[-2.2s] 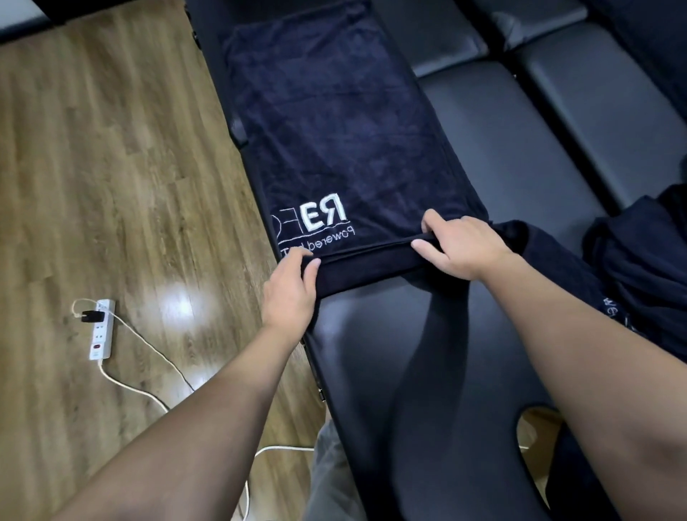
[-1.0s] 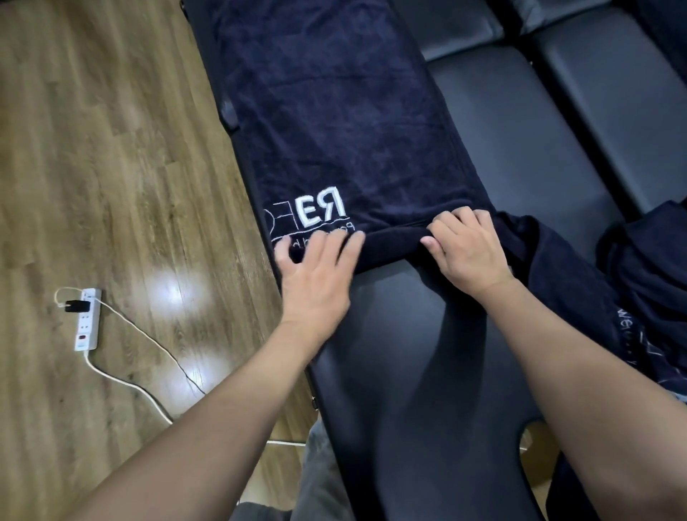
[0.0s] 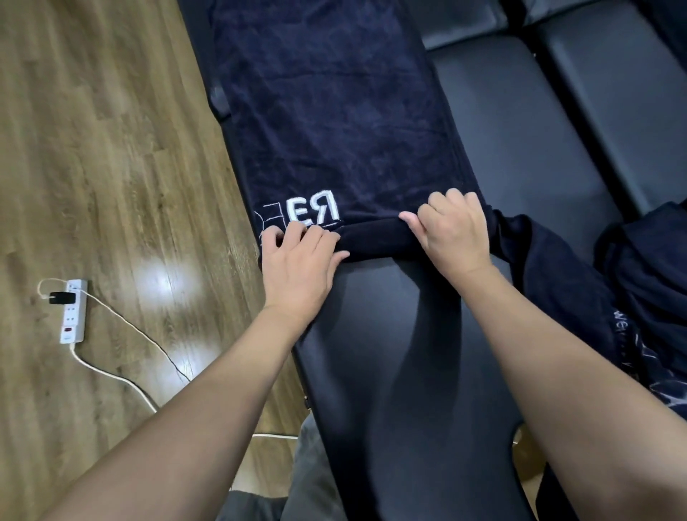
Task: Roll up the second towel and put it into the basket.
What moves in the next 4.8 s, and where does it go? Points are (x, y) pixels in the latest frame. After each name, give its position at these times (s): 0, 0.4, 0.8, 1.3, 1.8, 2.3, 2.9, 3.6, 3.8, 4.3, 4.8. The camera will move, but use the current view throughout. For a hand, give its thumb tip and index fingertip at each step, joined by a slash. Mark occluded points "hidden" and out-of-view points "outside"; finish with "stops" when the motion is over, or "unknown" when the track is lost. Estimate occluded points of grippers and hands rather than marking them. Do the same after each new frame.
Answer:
navy towel with white logo: (338, 140) (344, 136) (344, 131) (345, 133) (343, 132) (342, 120) (337, 111) (339, 101) (345, 97) stops
left hand: (337, 242)/(324, 238) (345, 249)/(319, 235) (352, 229)/(331, 224) (355, 203)/(330, 225) (364, 228)/(341, 210) (367, 230)/(346, 189) (360, 219)/(336, 178) (345, 167)/(327, 167) (338, 144)/(322, 167) (340, 143)/(325, 155) (328, 151)/(312, 156)
right hand: (408, 208)/(435, 225) (416, 225)/(424, 212) (409, 197)/(430, 203) (396, 214)/(414, 213) (384, 180)/(403, 183) (371, 166)/(388, 192) (382, 151)/(402, 178) (364, 141)/(382, 167) (361, 150)/(374, 165) (357, 128)/(369, 147) (350, 128)/(365, 149)

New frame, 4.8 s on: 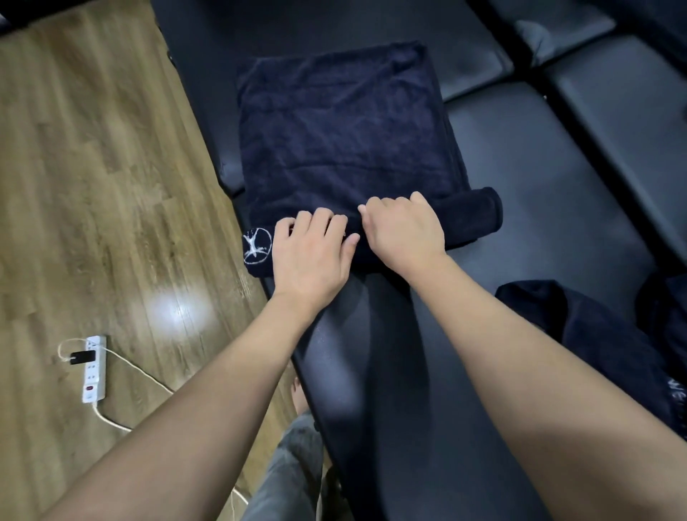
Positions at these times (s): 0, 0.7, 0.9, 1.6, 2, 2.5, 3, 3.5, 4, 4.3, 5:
navy towel with white logo: (354, 172) (357, 176) (360, 181) (359, 179) (359, 174) (365, 177) (366, 167) (365, 160) (369, 150) (375, 135) (378, 120)
left hand: (344, 232)/(328, 233) (345, 218)/(326, 226) (342, 214)/(324, 228) (328, 200)/(309, 215) (344, 210)/(323, 205) (347, 168)/(325, 198) (356, 152)/(333, 178) (354, 167)/(343, 166) (355, 133)/(342, 155) (362, 112)/(345, 141) (368, 85)/(349, 116)
right hand: (365, 205)/(381, 221) (371, 203)/(390, 222) (373, 209)/(391, 227) (391, 195)/(405, 214) (387, 185)/(407, 207) (382, 197)/(404, 212) (389, 162)/(403, 183) (388, 145)/(398, 179) (389, 142)/(401, 166) (400, 117)/(406, 146) (396, 108)/(405, 123)

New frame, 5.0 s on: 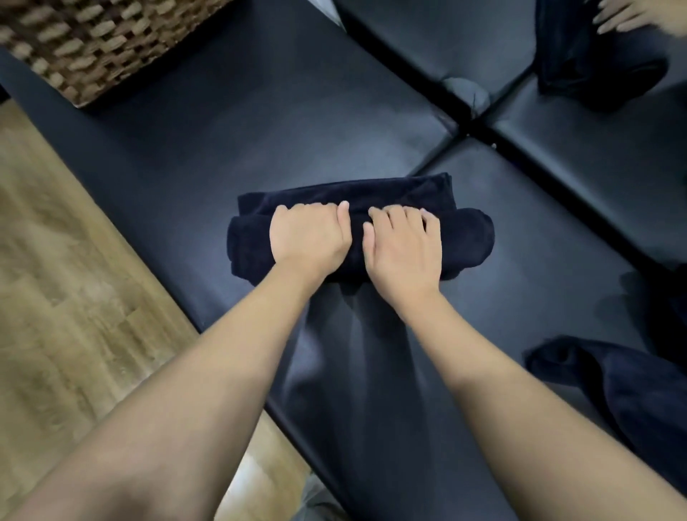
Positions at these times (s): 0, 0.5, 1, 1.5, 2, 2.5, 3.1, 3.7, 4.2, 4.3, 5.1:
navy towel with white logo: (356, 234) (354, 223) (351, 213) (351, 195) (358, 217) (370, 247) (362, 246) outside outside outside outside
left hand: (336, 204)/(324, 235) (335, 199)/(322, 220) (332, 195)/(320, 201) (335, 152)/(323, 179) (336, 183)/(330, 209) (371, 203)/(362, 233) (317, 163)/(326, 199) unknown
right hand: (374, 223)/(383, 225) (371, 185)/(379, 209) (363, 173)/(373, 193) (362, 155)/(370, 178) (384, 187)/(418, 181) (384, 196)/(392, 212) (366, 196)/(373, 181) unknown

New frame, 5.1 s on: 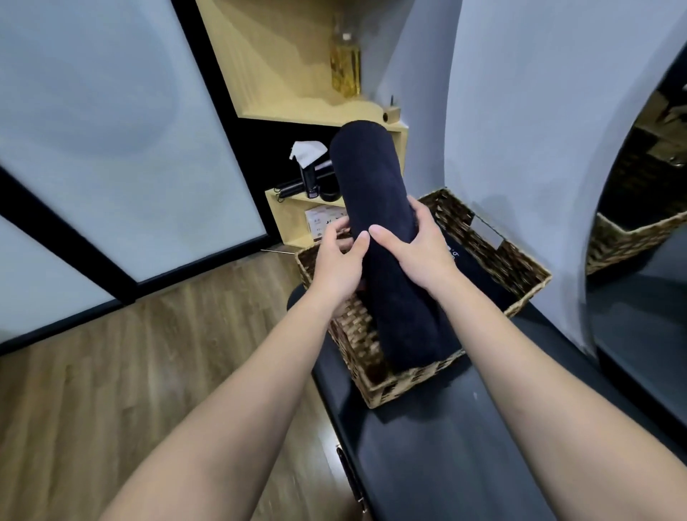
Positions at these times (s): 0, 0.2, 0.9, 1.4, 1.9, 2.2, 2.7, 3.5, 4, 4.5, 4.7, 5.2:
navy towel with white logo: (386, 245) (386, 229) (372, 287) (368, 302) (371, 275) (367, 262) (370, 267) (369, 293) (379, 310) (373, 344) (373, 350) (372, 342)
left hand: (362, 232)/(354, 219) (353, 206)/(357, 211) (374, 256)/(348, 268) (373, 241)/(344, 255) (360, 213)/(372, 248) (348, 207)/(378, 237) (357, 208)/(357, 240) (377, 259)/(378, 242) (371, 303)/(371, 268) (350, 339)/(356, 314) (353, 341)/(358, 320) (351, 338)/(356, 311)
right hand: (371, 226)/(402, 194) (367, 218)/(403, 183) (349, 299)/(383, 258) (348, 309)/(379, 274) (358, 270)/(381, 246) (356, 251)/(367, 236) (356, 286)/(389, 250) (362, 302)/(368, 286) (372, 322)/(374, 307) (367, 338)/(373, 331) (365, 354)/(384, 337) (371, 357)/(386, 333)

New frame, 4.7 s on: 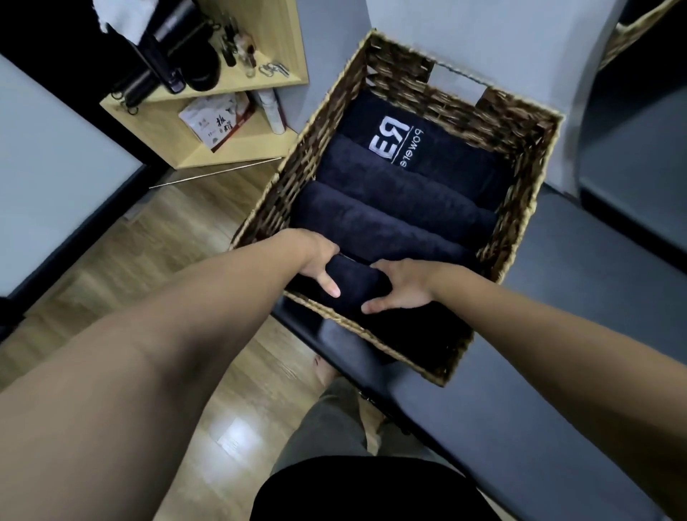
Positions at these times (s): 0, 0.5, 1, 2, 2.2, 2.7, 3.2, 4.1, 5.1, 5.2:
navy towel with white logo: (367, 295) (363, 292) (352, 285) (357, 284) (354, 280) (359, 288) (361, 288) (364, 291) (363, 286) (362, 285)
left hand: (342, 299)/(330, 262) (339, 299)/(326, 254) (299, 274)/(309, 229) (300, 241)/(313, 233) (303, 263)/(307, 237) (331, 272)/(306, 276) (344, 277)/(313, 289) (334, 283)/(361, 205) stops
right hand: (365, 311)/(370, 271) (376, 314)/(375, 271) (372, 319)/(394, 273) (408, 334)/(408, 286) (402, 325)/(414, 289) (394, 313)/(409, 322) (390, 326)/(401, 336) (401, 337)/(408, 303) (391, 318)/(416, 234) (391, 326)/(422, 242)

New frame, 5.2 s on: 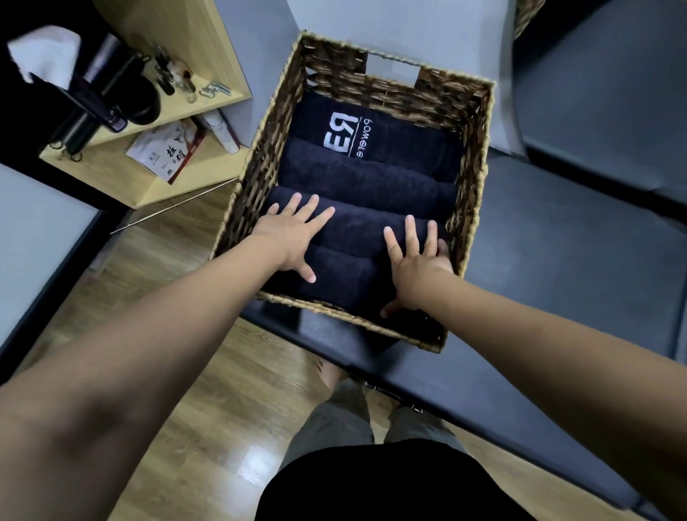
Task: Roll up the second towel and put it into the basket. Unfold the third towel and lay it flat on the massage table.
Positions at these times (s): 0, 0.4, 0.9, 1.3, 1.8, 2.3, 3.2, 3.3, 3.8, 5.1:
left hand: (313, 280)/(328, 204) (314, 278)/(329, 205) (373, 179)/(379, 133) (508, 135)/(527, 65) outside outside outside outside outside outside
right hand: (380, 311)/(391, 225) (380, 308)/(393, 225) (398, 212)/(430, 186) (514, 163)/(559, 140) outside outside outside outside outside outside

